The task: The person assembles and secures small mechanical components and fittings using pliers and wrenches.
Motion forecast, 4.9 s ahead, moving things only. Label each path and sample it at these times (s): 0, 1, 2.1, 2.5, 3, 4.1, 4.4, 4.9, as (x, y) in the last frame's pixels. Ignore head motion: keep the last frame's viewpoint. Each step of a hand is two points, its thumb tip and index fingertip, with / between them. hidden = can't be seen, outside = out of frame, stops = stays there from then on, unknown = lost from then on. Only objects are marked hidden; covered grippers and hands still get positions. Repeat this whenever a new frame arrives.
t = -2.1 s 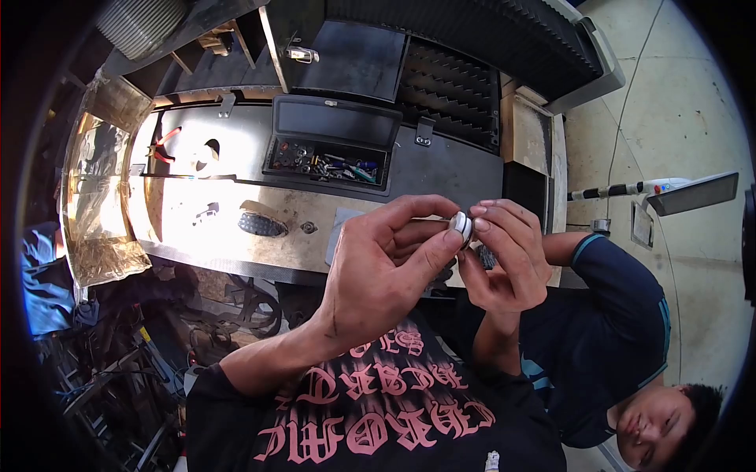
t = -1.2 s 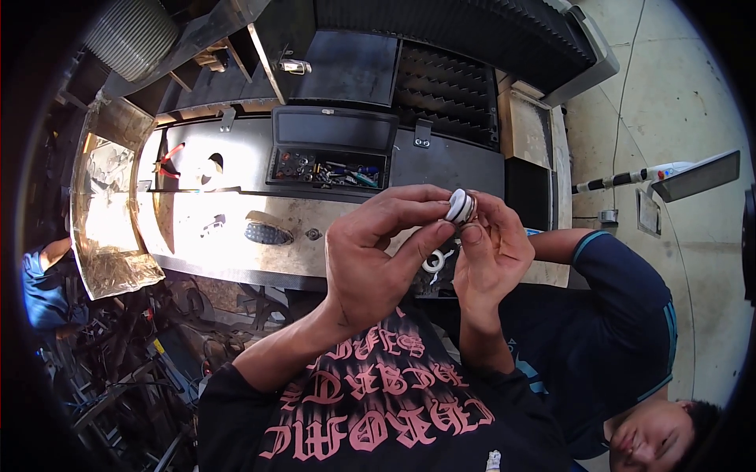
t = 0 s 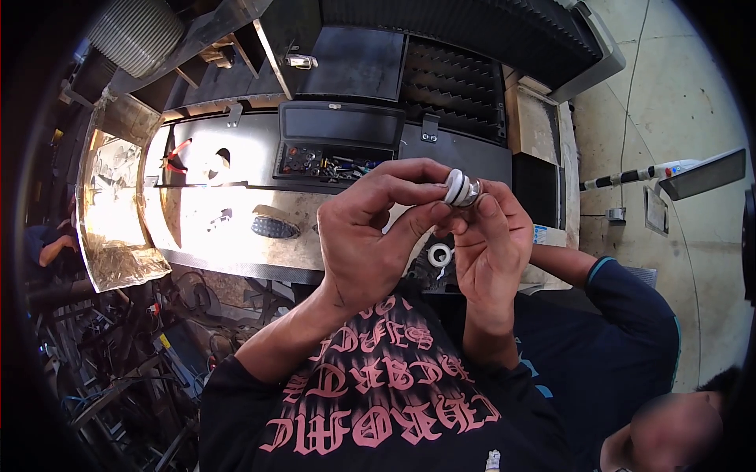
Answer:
white ceramic ring with black band: (456, 186) (450, 183) (479, 165) (478, 182) (472, 180) (339, 204) (337, 219) (327, 247)
metal nozzle with copper center: (470, 192) (463, 189) (495, 189) (485, 211) (482, 205) (405, 215) hidden hidden
left hand: (438, 210)/(443, 190) (429, 208)/(437, 187) (457, 184)/(468, 155) (455, 203)/(460, 174) (452, 200)/(455, 177) (326, 210)/(331, 208) (327, 222)/(332, 220) (315, 251)/(319, 250)
right hand: (488, 200)/(472, 180) (476, 200)/(464, 179) (518, 201)/(495, 170) (512, 218)/(498, 160) (504, 215)/(488, 166) (417, 210)/(410, 197) (442, 359)/(424, 343) (531, 457)/(492, 453)

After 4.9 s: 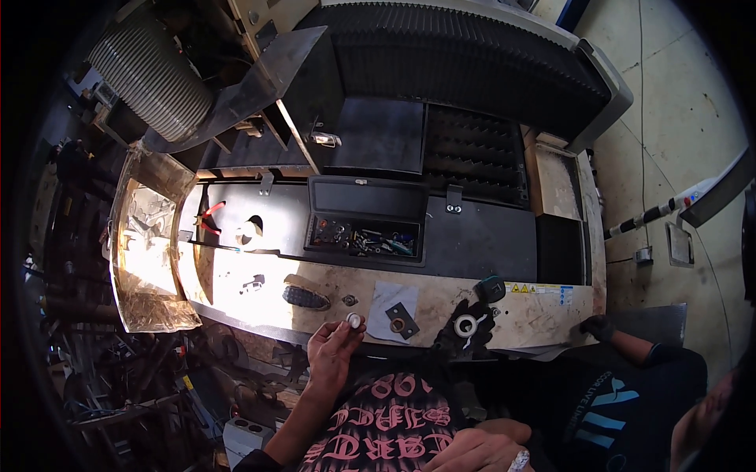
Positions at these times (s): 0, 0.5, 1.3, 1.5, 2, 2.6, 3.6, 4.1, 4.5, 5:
white ceramic ring with black band: (353, 321) (342, 310) (320, 319) hidden hidden hidden hidden (227, 210) (249, 241) (270, 248)
metal nozzle with copper center: hidden hidden hidden hidden hidden hidden hidden (232, 292) (287, 261) (309, 275)
left hand: (341, 324)/(345, 324) (329, 317)/(333, 316) (314, 329)/(321, 322) (302, 334)/(311, 325) (274, 295)/(280, 280) (263, 298)/(269, 280) (275, 259)/(289, 256) (213, 222)/(226, 212) (239, 257)/(237, 242) (261, 269)/(261, 253)
right hand: outside (454, 290)/(446, 274) (353, 379)/(330, 371) (293, 389)/(280, 379) (267, 394)/(274, 387) (193, 418)/(196, 381) (174, 387)/(171, 375) (232, 302)/(227, 278) (299, 276)/(289, 229) (309, 298)/(328, 245)

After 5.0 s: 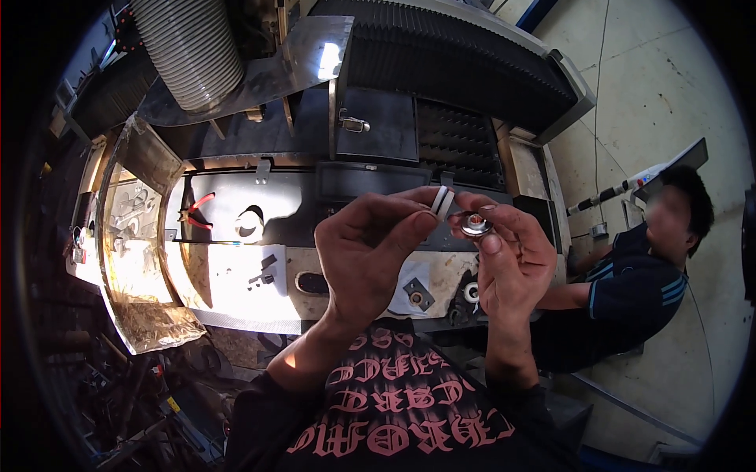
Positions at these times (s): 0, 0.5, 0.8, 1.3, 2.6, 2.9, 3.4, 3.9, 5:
white ceramic ring with black band: (443, 202) (444, 189) (444, 196) (447, 205) (450, 206) (448, 206) (448, 205) (450, 208) (464, 235)
metal nozzle with copper center: (476, 224) (473, 209) (459, 201) (460, 211) (467, 211) (466, 209) (464, 209) (473, 209) (472, 224)
left hand: (429, 222)/(426, 209) (433, 205)/(428, 193) (434, 211)/(431, 199) (436, 211)/(436, 204) (450, 224)/(445, 212) (446, 223)/(441, 210) (447, 226)/(441, 215) (449, 226)/(444, 213) (445, 243)/(437, 202)
right hand: (481, 242)/(493, 200) (476, 230)/(516, 180) (458, 226)/(513, 183) (455, 230)/(513, 198) (459, 231)/(543, 200) (462, 229)/(542, 191) (459, 229)/(534, 189) (467, 231)/(521, 184) (472, 259)/(492, 225)

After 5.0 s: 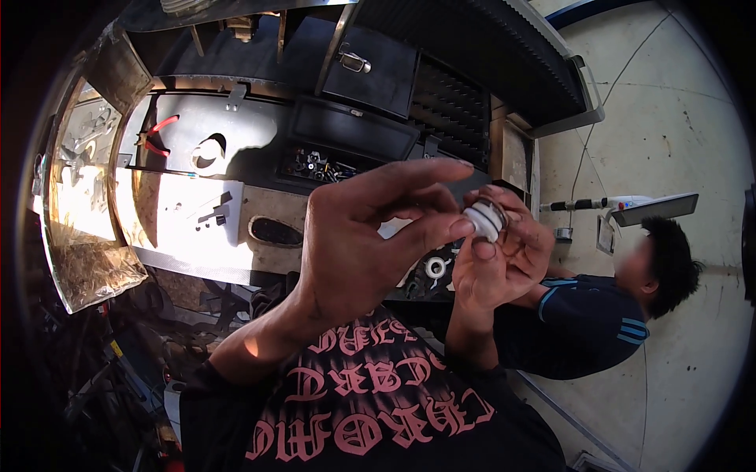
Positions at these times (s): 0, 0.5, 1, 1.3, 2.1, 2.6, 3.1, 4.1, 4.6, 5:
white ceramic ring with black band: (482, 223) (472, 271) (444, 293) (443, 290) (449, 300) (459, 331) (426, 234) (408, 221) (403, 228) (392, 202)
metal nozzle with copper center: (491, 211) (490, 252) (472, 273) (473, 274) (471, 280) (484, 307) (449, 229) (420, 226) (413, 233) (406, 243)
left hand: (460, 228)/(461, 175) (470, 271)/(476, 237) (459, 299)/(460, 249) (448, 297)/(452, 248) (452, 300)/(451, 248) (459, 310)/(471, 290) (426, 231)/(430, 214) (418, 229)/(410, 207) (404, 229)/(398, 215) (391, 215)/(392, 211)
right hand: (481, 252)/(513, 219) (488, 288)/(506, 250) (466, 298)/(498, 269) (448, 314)/(491, 266) (450, 309)/(481, 268) (465, 331)/(499, 291) (433, 256)/(464, 227) (426, 243)/(430, 218) (419, 245)/(420, 221) (405, 261)/(407, 233)

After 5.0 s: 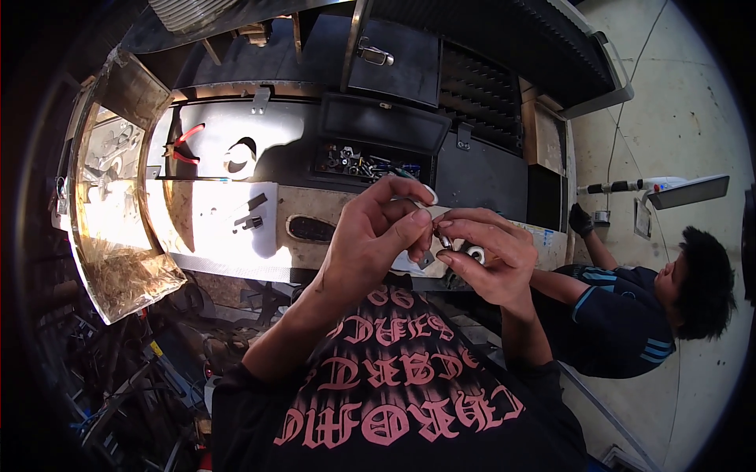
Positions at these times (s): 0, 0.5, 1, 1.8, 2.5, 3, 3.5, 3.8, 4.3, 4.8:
white ceramic ring with black band: (428, 196) (396, 188) (391, 196) (413, 240) (383, 236) (376, 230) (397, 230) (407, 211) (406, 225) (383, 229)
metal nozzle with copper center: (444, 238) (487, 231) (464, 245) (447, 234) (419, 245) (410, 246) (405, 233) (413, 215) (416, 227) hidden
left hand: (427, 212)/(428, 207) (334, 186)/(334, 189) (392, 204)/(383, 191) (406, 230)/(410, 234) (378, 231)/(383, 231) (383, 233)/(379, 229) (396, 234)/(394, 224) (410, 218)/(414, 201) (408, 237)/(414, 218) (342, 245)/(345, 238)
right hand: (443, 256)/(444, 228) (485, 240)/(490, 221) (467, 252)/(468, 236) (453, 244)/(454, 226) (422, 249)/(422, 234) (412, 249)/(411, 238) (408, 236)/(406, 229) (419, 216)/(416, 211) (421, 229)/(419, 223) (383, 241)/(380, 248)

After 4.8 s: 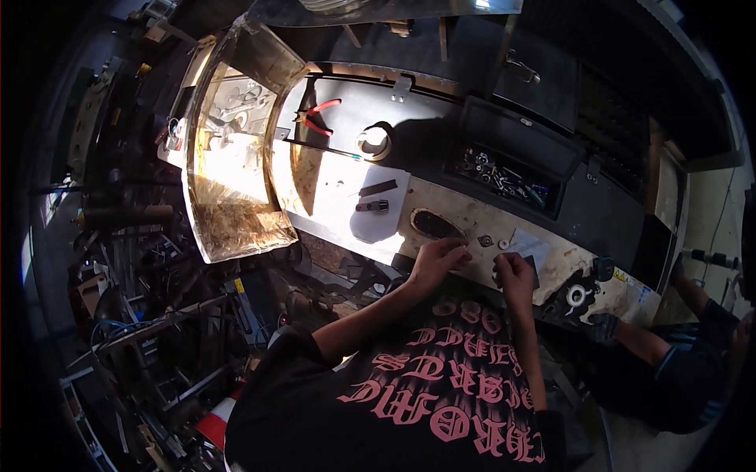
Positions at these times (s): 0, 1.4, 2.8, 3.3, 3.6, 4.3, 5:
metal nozzle with copper center: hidden hidden (494, 237) (500, 224) (503, 212) (506, 224) (506, 246)
red-handled pliers: (310, 117) (315, 110) (538, 273) (534, 278) (534, 266) (542, 284) (540, 300)
left hand: (462, 249)/(465, 243) (333, 256)/(343, 251) (499, 243)/(501, 225) (506, 239)/(496, 222) (506, 223)/(504, 224) (511, 231)/(497, 208) (521, 262)/(499, 224)
right hand: (500, 256)/(495, 262) (333, 135)/(332, 110) (519, 288)/(522, 268) (503, 299)/(507, 269) (504, 286)/(512, 254) (518, 319)/(500, 284) (511, 318)/(511, 289)

